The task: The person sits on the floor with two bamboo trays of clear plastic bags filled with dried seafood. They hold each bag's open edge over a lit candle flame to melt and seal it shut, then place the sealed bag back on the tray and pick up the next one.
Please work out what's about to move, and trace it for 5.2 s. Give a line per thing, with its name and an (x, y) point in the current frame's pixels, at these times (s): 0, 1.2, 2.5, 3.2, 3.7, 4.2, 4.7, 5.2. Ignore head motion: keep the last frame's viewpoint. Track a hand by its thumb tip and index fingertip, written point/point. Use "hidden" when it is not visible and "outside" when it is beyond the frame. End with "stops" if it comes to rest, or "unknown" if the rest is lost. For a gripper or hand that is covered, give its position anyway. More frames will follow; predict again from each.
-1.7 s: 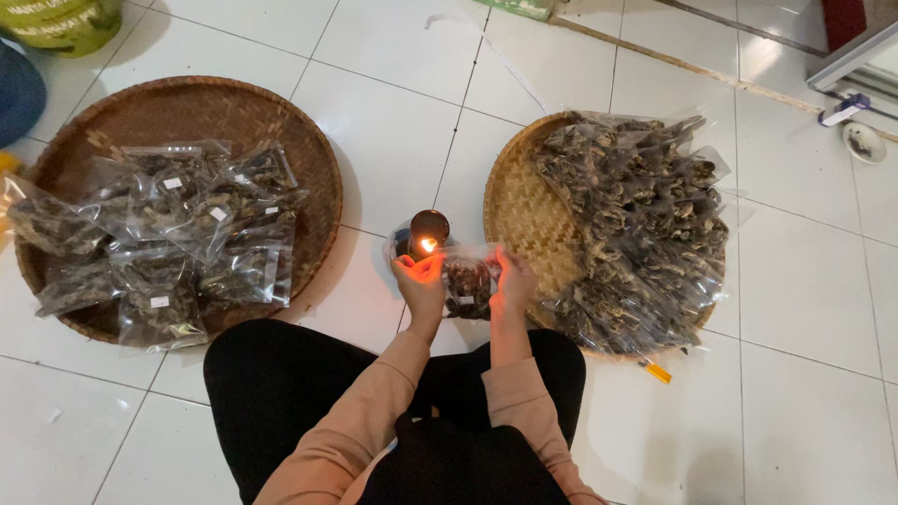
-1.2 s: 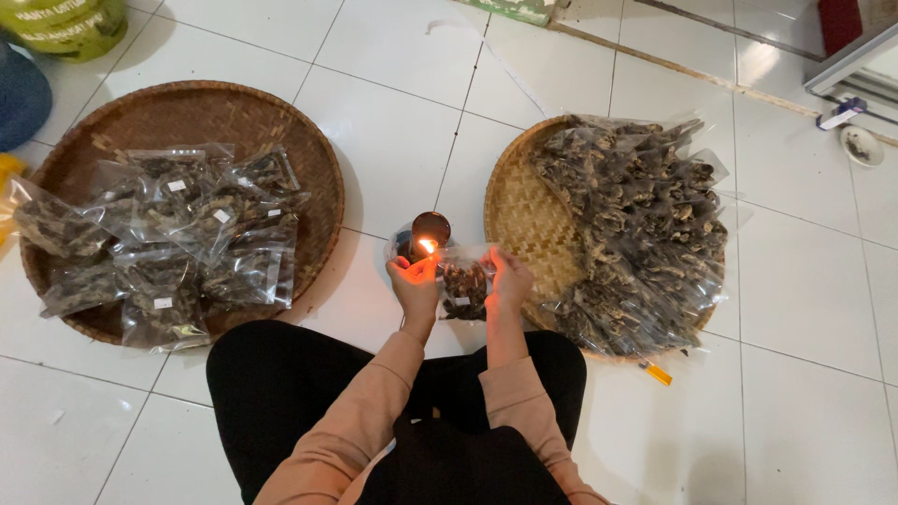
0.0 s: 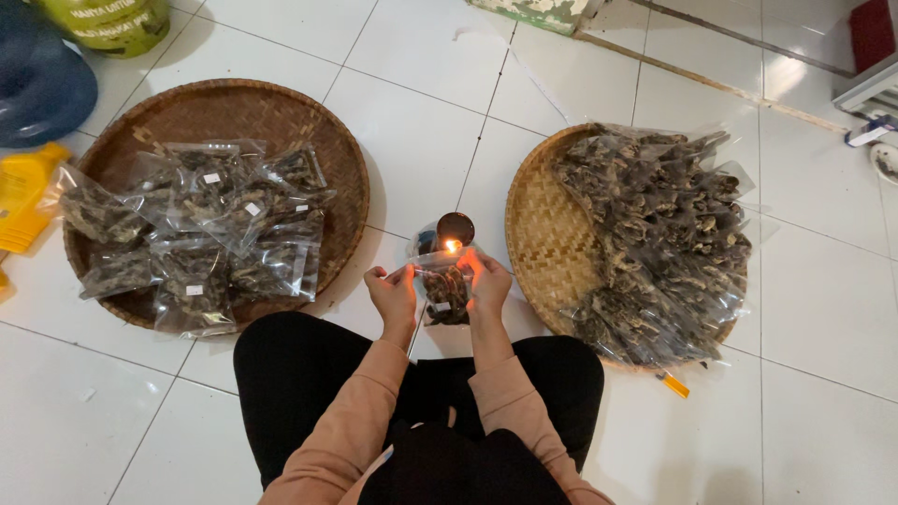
clear plastic bag of dried seafood: (445, 289) (461, 286) (501, 304) (487, 343) (466, 341) (468, 358) (460, 373) (447, 378)
left hand: (410, 258)/(385, 260) (434, 250)/(409, 252) (470, 292)/(446, 294) (457, 322)/(452, 322) (428, 313)/(403, 345) (418, 325)/(376, 346) (425, 344)/(374, 370) (436, 345)/(397, 385)
right hand: (470, 242)/(468, 243) (494, 236)/(491, 239) (547, 287)/(543, 282) (516, 336)/(465, 312) (561, 336)/(511, 303) (504, 348)/(530, 310) (479, 376)/(504, 333) (456, 358)/(469, 344)

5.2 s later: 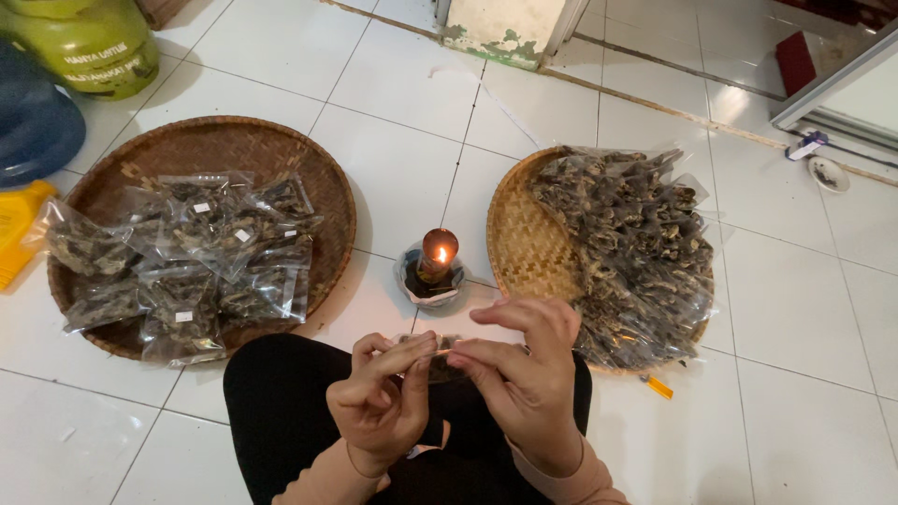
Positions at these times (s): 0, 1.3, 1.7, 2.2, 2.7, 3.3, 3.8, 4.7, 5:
clear plastic bag of dried seafood: (442, 361) (363, 293) (346, 296) (205, 217) (186, 276) (173, 252) stops
clear plastic bag of dried seafood: hidden hidden hidden (604, 329) (600, 352) (542, 339) (502, 326) (475, 335) (479, 322)
left hand: (427, 354)/(391, 394) (367, 286)/(347, 259) (347, 285)/(340, 276) (173, 207)/(169, 195) (175, 271)/(133, 265) (523, 377)/(518, 294) (512, 347)/(495, 298) (439, 308)/(430, 288) (443, 320)/(455, 301)
right hand: (448, 360)/(459, 345) (418, 276)/(433, 250) (421, 267)/(425, 266) (633, 305)/(634, 298) (595, 381)/(606, 365) (571, 317)/(569, 311) (532, 314)/(537, 306) (536, 306)/(541, 295) (524, 321)/(526, 305)

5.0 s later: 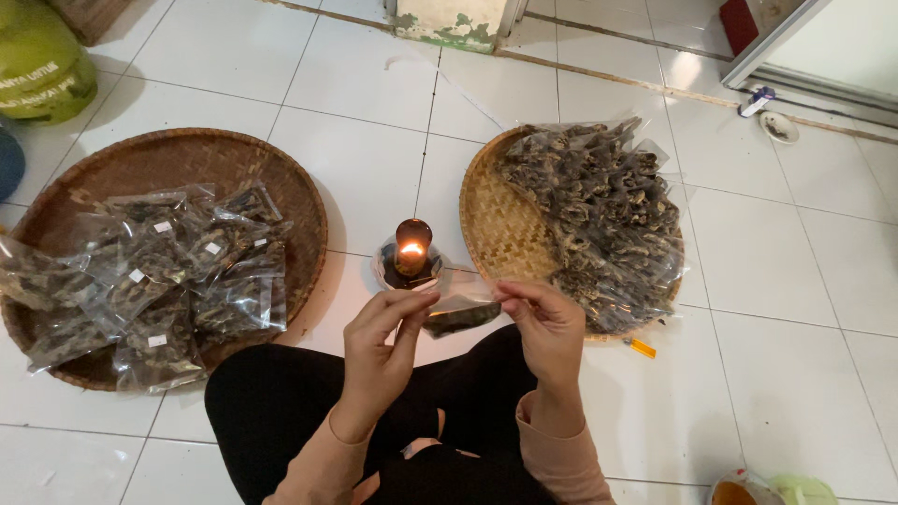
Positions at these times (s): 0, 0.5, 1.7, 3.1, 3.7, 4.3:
clear plastic bag of dried seafood: (460, 307) (465, 319) (460, 340) (463, 351) (456, 346) (473, 364)
left hand: (423, 309)/(432, 288) (420, 294)/(403, 270) (418, 338)/(432, 312) (456, 346)/(450, 338) (448, 368)/(454, 348) (427, 376)/(434, 355)
right hand: (504, 301)/(504, 285) (502, 309)/(508, 294) (502, 328)/(505, 312) (477, 337)/(473, 330) (503, 351)/(499, 319) (526, 355)/(509, 345)

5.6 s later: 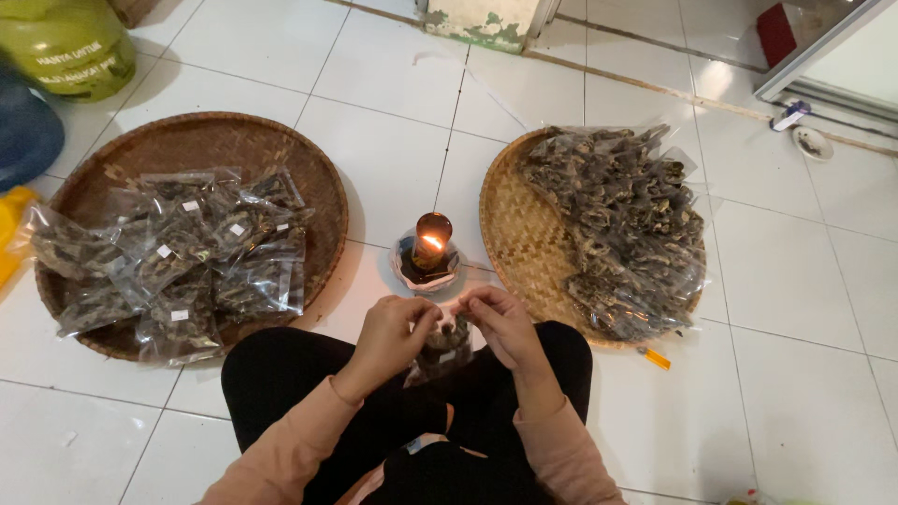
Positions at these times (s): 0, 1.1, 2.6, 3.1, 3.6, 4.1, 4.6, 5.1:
clear plastic bag of dried seafood: (442, 344) (430, 333) (434, 319) (436, 319) (438, 318) (440, 316) stops
left hand: (436, 313)/(436, 316) (418, 303)/(422, 309) (403, 297)/(406, 302) (406, 294)/(408, 299) (409, 291)/(411, 296) (412, 287)/(414, 292) (414, 282)/(416, 288) (417, 279)/(414, 280)
right hand: (471, 301)/(464, 299) (449, 298)/(439, 302) (440, 274)/(438, 278) (443, 274)/(440, 278) (447, 274)/(444, 275) (451, 271)/(448, 273) (455, 269)/(453, 269) (459, 265)/(457, 266)

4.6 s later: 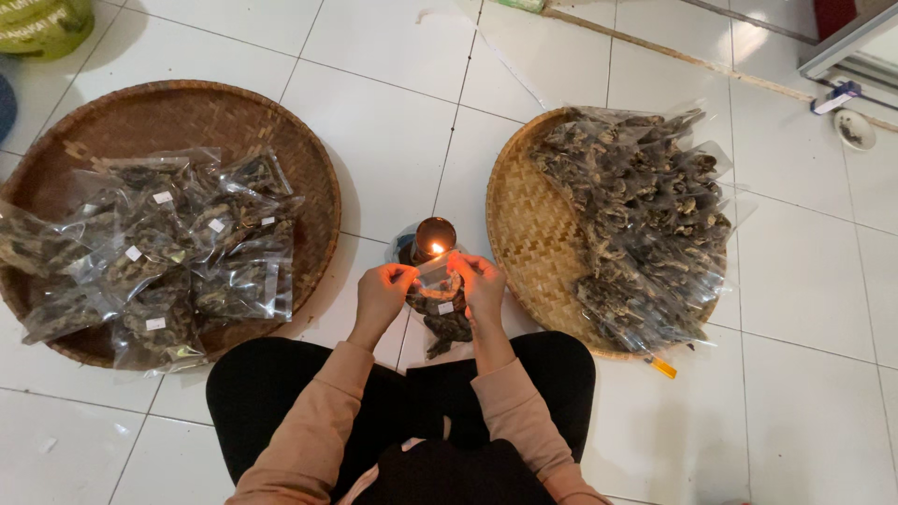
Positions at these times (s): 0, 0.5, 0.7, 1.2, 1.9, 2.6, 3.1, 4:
clear plastic bag of dried seafood: (443, 302) (445, 300) (447, 299) (451, 295) (458, 293) (466, 291) (471, 291) (477, 287)
left hand: (413, 270)/(414, 275) (417, 266)/(413, 266) (416, 266)/(413, 262) (414, 265)/(417, 268) (417, 266)/(420, 270) (427, 260)/(429, 260) (434, 262)/(433, 260) (437, 257)/(439, 254)
right hand: (457, 256)/(455, 256) (461, 253)/(459, 253) (464, 251)/(462, 252) (470, 242)/(468, 243) (481, 242)/(477, 246) (493, 240)/(489, 242) (499, 241)/(495, 244) (506, 240)/(502, 245)

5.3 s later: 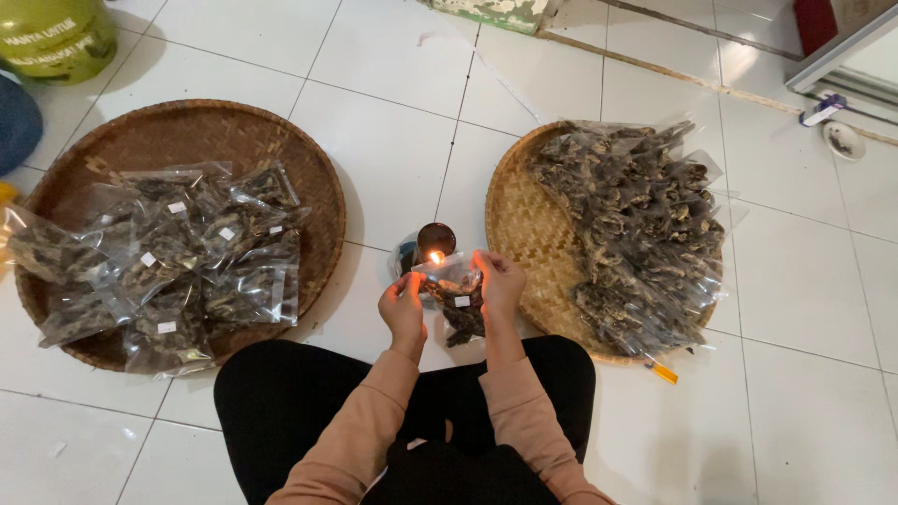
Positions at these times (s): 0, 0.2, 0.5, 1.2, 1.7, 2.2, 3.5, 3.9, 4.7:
clear plastic bag of dried seafood: (456, 297) (451, 297) (446, 300) (435, 303) (427, 305) (423, 311) (451, 297) (465, 296) (486, 324)
left hand: (414, 269)/(413, 268) (409, 271)/(408, 269) (402, 272)/(402, 271) (389, 274)/(389, 275) (380, 277)/(382, 276) (375, 283)/(375, 283) (412, 262)/(412, 261) (427, 257)/(430, 254) (476, 319)/(471, 314)
right hand: (477, 247)/(476, 252) (472, 247)/(471, 252) (466, 247)/(463, 251) (454, 249)/(452, 252) (443, 253)/(443, 254) (438, 258)/(437, 262) (475, 246)/(471, 251) (492, 243)/(487, 249) (560, 317)/(583, 285)

